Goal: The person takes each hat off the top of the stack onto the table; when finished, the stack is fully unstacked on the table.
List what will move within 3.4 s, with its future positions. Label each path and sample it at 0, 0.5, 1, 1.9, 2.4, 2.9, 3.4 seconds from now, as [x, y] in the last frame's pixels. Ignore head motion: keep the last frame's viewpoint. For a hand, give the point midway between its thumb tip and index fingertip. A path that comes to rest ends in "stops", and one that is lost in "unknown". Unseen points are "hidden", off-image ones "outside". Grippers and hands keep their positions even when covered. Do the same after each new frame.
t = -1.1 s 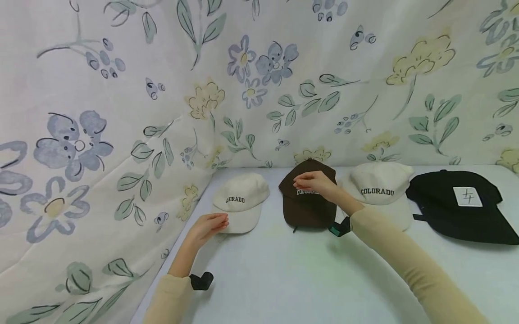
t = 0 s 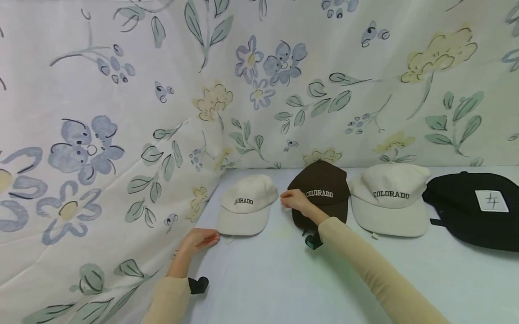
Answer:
small white Colorado cap: [247, 204] [247, 204] [246, 204] [252, 199] [263, 192] [266, 197] [266, 197]
left hand: [215, 234] [216, 233] [217, 234] [224, 226] [239, 221] [241, 224] [241, 225]
right hand: [280, 198] [278, 195] [273, 191] [280, 186] [290, 176] [293, 180] [293, 179]

